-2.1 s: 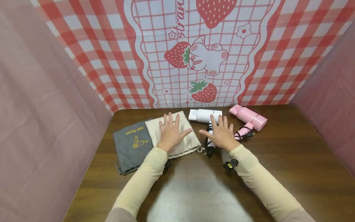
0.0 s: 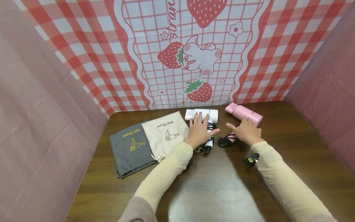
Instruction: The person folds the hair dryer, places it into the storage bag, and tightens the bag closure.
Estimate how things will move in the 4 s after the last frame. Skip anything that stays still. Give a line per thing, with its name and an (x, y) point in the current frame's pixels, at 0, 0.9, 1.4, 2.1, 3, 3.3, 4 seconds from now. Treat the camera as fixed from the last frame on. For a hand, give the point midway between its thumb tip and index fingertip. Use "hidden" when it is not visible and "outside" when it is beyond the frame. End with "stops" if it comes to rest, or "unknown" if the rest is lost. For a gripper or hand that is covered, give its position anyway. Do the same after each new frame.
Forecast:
left hand: (216, 121) (214, 119) (207, 114) (201, 115) (200, 114) (199, 115) (196, 116)
right hand: (238, 121) (231, 122) (216, 127) (211, 133) (211, 131) stops

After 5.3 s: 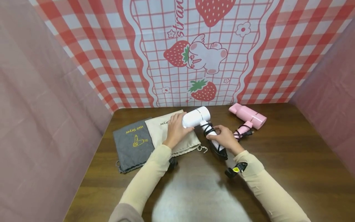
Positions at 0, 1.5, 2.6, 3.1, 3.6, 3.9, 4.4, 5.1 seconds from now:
white hair dryer with black cord: (200, 122) (193, 130) (189, 136) (187, 140) (187, 142) (188, 140) (188, 140) (192, 141)
left hand: (193, 120) (187, 129) (189, 124) stops
right hand: (213, 132) (208, 144) (207, 149) (207, 151) (206, 151) (205, 150) (205, 149) (205, 144)

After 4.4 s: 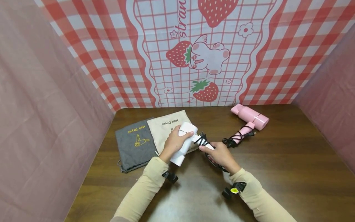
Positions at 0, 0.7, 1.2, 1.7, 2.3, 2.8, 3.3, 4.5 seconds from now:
white hair dryer with black cord: (190, 141) (194, 141) (195, 141) (194, 141) (195, 142) (197, 145) stops

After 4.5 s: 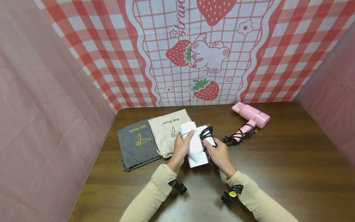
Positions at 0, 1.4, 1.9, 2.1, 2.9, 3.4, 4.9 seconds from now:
white hair dryer with black cord: (197, 144) (208, 144) (207, 145) (206, 146) (204, 151) (201, 155) (196, 159)
left hand: (192, 131) (186, 146) (185, 148) (185, 146) (185, 135) (186, 129) (199, 129)
right hand: (208, 141) (219, 140) (218, 141) (217, 141) (215, 144) (212, 148) (204, 151)

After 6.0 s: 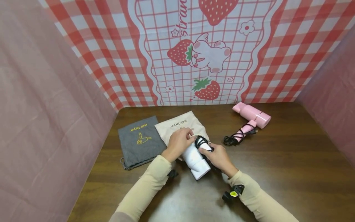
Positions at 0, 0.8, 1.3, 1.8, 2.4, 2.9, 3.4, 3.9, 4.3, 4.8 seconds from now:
left hand: (196, 136) (193, 141) (193, 140) (194, 139) (197, 137) (198, 140) (195, 142) (194, 144) (192, 146) (192, 147)
right hand: (205, 149) (206, 150) (209, 154) (209, 152) (203, 145) (195, 138) (190, 139) (204, 145) (206, 144) (202, 142)

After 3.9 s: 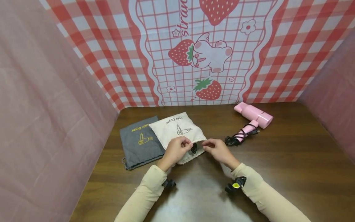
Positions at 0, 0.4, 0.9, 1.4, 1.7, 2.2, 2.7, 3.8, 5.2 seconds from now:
left hand: (195, 144) (193, 146) (193, 147) (192, 147) (191, 148) (179, 147) (172, 149) (167, 157) (155, 145)
right hand: (205, 146) (208, 144) (204, 142) (197, 143) (201, 141) (208, 135) (210, 135) (210, 144) (225, 133)

